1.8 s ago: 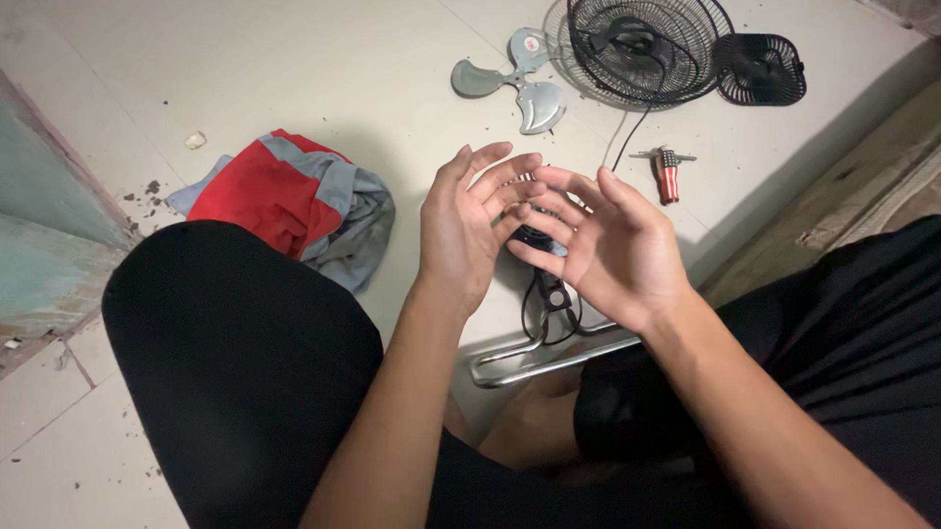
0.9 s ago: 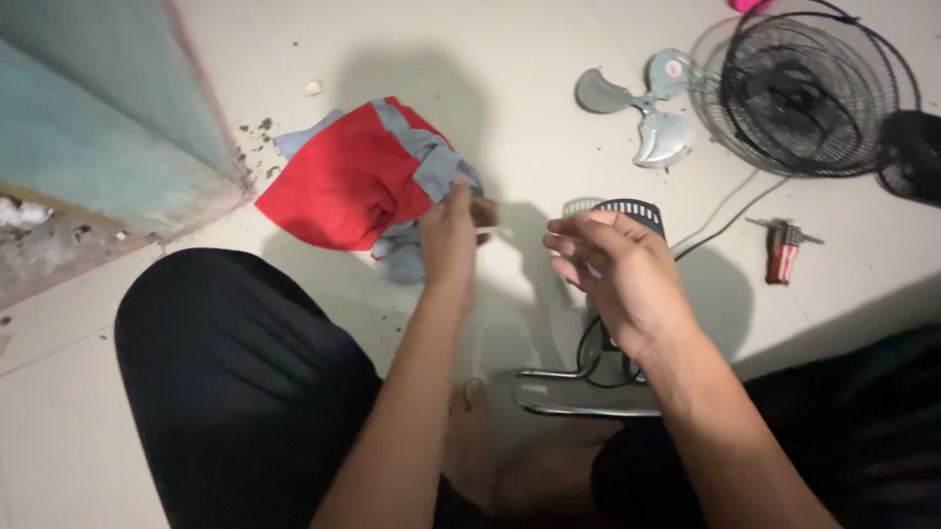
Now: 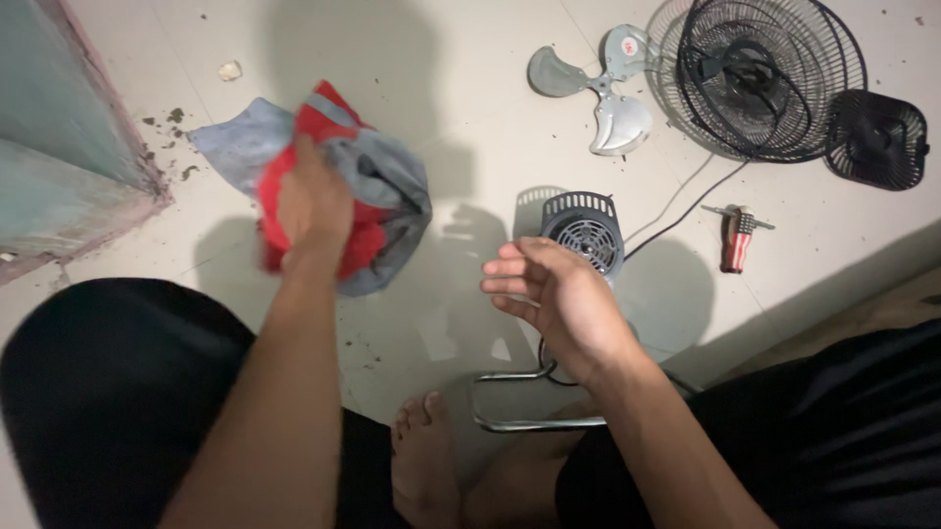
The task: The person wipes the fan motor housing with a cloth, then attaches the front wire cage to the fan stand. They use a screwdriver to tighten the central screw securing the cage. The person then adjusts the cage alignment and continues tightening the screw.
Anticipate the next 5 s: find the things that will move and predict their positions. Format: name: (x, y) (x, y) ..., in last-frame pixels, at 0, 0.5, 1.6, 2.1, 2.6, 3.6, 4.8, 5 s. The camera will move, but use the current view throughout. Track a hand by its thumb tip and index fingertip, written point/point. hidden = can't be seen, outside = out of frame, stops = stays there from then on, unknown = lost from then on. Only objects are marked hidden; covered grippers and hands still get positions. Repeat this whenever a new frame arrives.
red and gray cloth: (335, 191) (391, 259) (512, 326) (532, 337) (536, 326) (525, 332) (526, 338) (521, 340)
left hand: (329, 156)/(320, 153) (478, 222)/(479, 212) (568, 264)/(563, 205) (561, 267)/(565, 210) (569, 267)/(564, 208) (567, 267)/(563, 206) (528, 249)/(559, 210) (537, 249)/(560, 209)
right hand: (531, 243)/(509, 251) (486, 300)/(505, 204) (614, 301)/(604, 278) (597, 285)/(575, 257) (633, 229)/(646, 224) (596, 253)/(605, 257) (622, 282)/(643, 272) (606, 280)/(628, 270)

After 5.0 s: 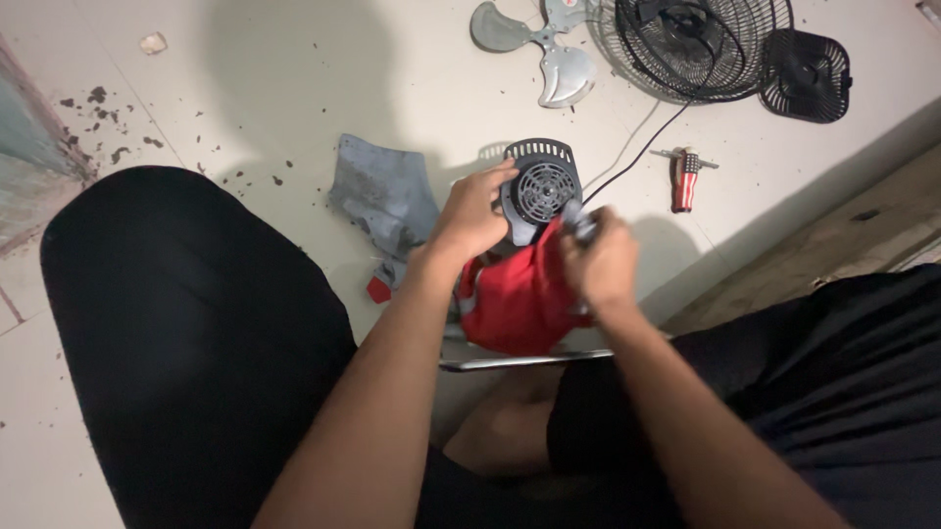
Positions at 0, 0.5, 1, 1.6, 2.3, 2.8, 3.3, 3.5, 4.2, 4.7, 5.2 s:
red and gray cloth: (493, 282) (489, 283) (486, 286) (481, 244) (372, 162) stops
fan motor on chrome stand: (541, 191) (539, 191) (536, 195) (527, 213) (527, 213) (518, 210) (513, 196) (550, 169) (614, 89) (635, 105) (674, 141)
left hand: (498, 209)/(516, 168) (497, 208)/(517, 165) (500, 213)/(518, 166) (511, 155)/(505, 159) (426, 114)/(378, 92) (534, 173)/(490, 162) (547, 183)/(512, 152) (574, 157)/(538, 121) (591, 121)/(551, 102) (592, 136)/(553, 119) (593, 142)/(556, 125)
right hand: (565, 234)/(584, 223) (580, 239)/(606, 239) (554, 259)/(579, 242) (540, 201)/(542, 184) (588, 197)/(585, 195) (579, 194)/(577, 190) (572, 189)/(585, 177) (598, 168)/(607, 155) (615, 126)/(620, 116) (617, 140)/(622, 136) (634, 159)/(630, 137)

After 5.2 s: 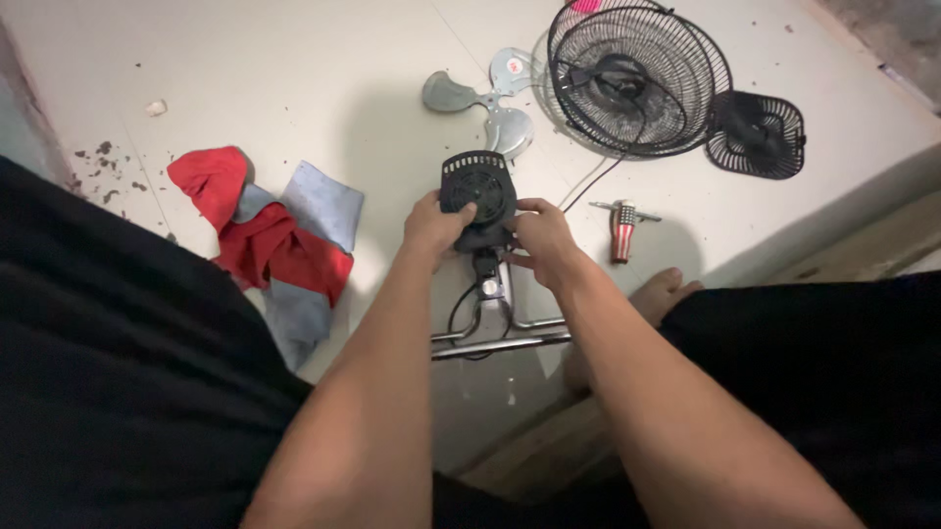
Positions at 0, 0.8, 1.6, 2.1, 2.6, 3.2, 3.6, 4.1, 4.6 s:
fan motor on chrome stand: (479, 206) (490, 209) (462, 168) (467, 170) (460, 177) (470, 187) stops
black wire cage with open center ring: (632, 76) (632, 76) (632, 76) (646, 80) (636, 53) (534, 29) (473, 32) (491, 136) (482, 174)
left hand: (474, 210)/(451, 196) (480, 211)/(446, 210) (461, 193)/(444, 196) (456, 165)/(443, 186) (429, 145)/(422, 169) outside/(402, 16) (390, 114)/(375, 71) (343, 107)/(345, 96) (377, 174)/(360, 141)
right hand: (510, 224)/(512, 207) (513, 217)/(512, 207) (589, 118)/(575, 129) (623, 119)/(599, 120) (636, 74)/(635, 70) (586, 138)/(583, 140) (573, 113)/(571, 96) (612, 94)/(595, 75) (586, 142)/(574, 121)

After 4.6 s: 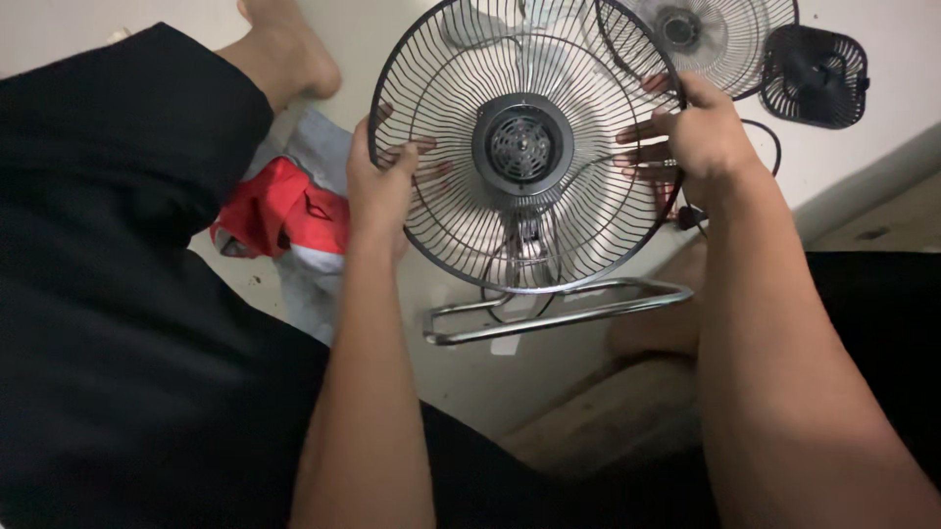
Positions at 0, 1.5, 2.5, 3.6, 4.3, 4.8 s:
black wire cage with open center ring: (523, 144) (521, 158) (526, 159) (525, 170) stops
left hand: (414, 148)/(394, 108) (432, 177)/(399, 149) (431, 163)/(391, 147) (396, 45)/(374, 47) (393, 53)/(373, 51) (398, 77)/(381, 72)
right hand: (660, 113)/(645, 86) (636, 122)/(635, 66) (656, 95)/(661, 80) (642, 111)/(635, 105) (549, 125)/(560, 124) (552, 128)/(564, 120)

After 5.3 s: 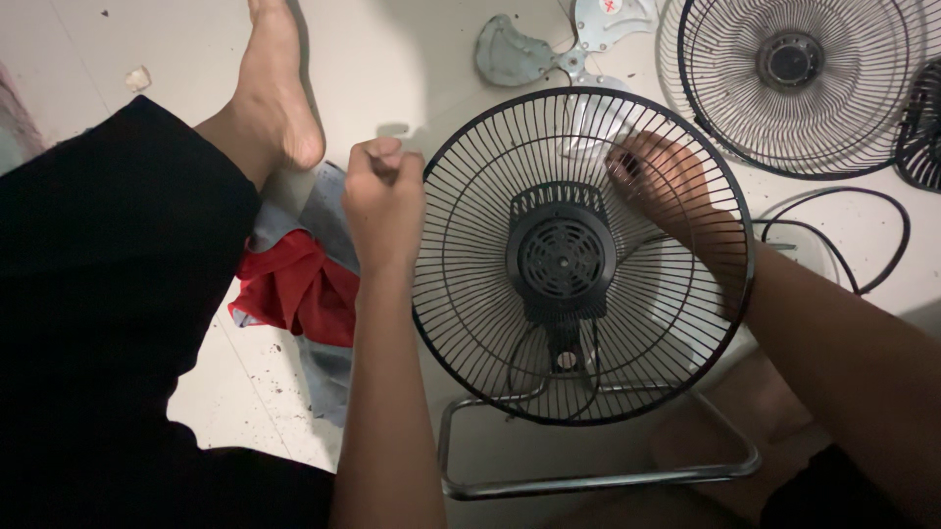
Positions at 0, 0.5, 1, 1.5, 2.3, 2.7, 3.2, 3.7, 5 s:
black wire cage with open center ring: (569, 257) (577, 244) (575, 246) (571, 256) (574, 255) (570, 245) (569, 246) (582, 244) (572, 232)
small black screw: hidden hidden hidden hidden (621, 282) (592, 229) (585, 193) (583, 195) hidden
left hand: (411, 156)/(394, 145) (415, 167)/(392, 154) (425, 161)/(394, 148) (411, 175)/(382, 159) (418, 174)/(388, 160) (435, 172)/(402, 154) (460, 166)/(425, 146) (451, 153)/(438, 147) (445, 125)/(458, 153)
right hand: (612, 168)/(615, 156) (778, 145)/(782, 136) (860, 169)/(855, 133) unknown

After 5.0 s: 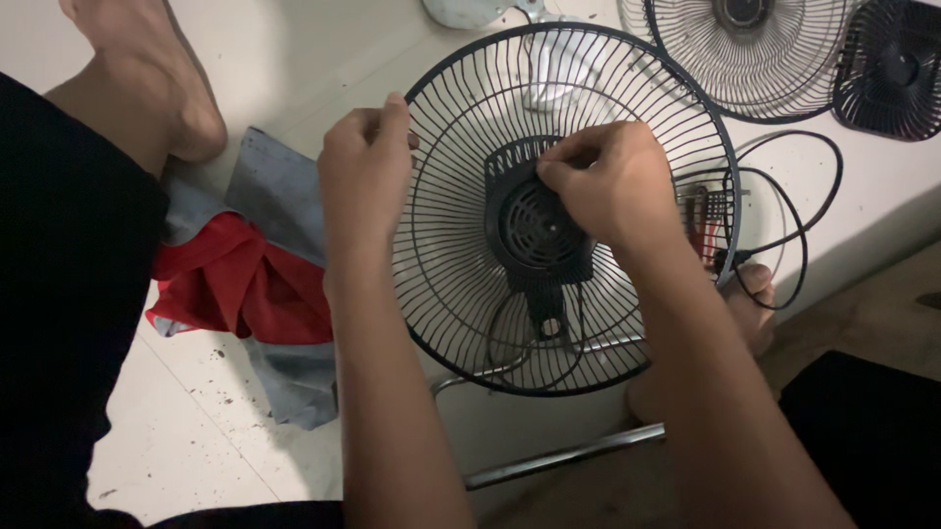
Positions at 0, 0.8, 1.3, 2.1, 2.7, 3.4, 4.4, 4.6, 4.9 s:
black wire cage with open center ring: (550, 216) (543, 234) stops
left hand: (394, 97)/(409, 130) (382, 102)/(367, 93) (507, 152)/(508, 136) (528, 166)/(512, 160) (527, 166)/(513, 158) (523, 167)/(512, 158) (419, 84)/(422, 58) (341, 93)/(342, 68) (376, 117)/(375, 92)
right hand: (547, 166)/(550, 166) (552, 174)/(558, 168) (560, 176)/(564, 169) (567, 181)/(552, 166) (568, 183)/(543, 165) (569, 189)/(545, 166) (565, 153)/(568, 147) (546, 167)/(561, 154) (534, 173)/(553, 155)

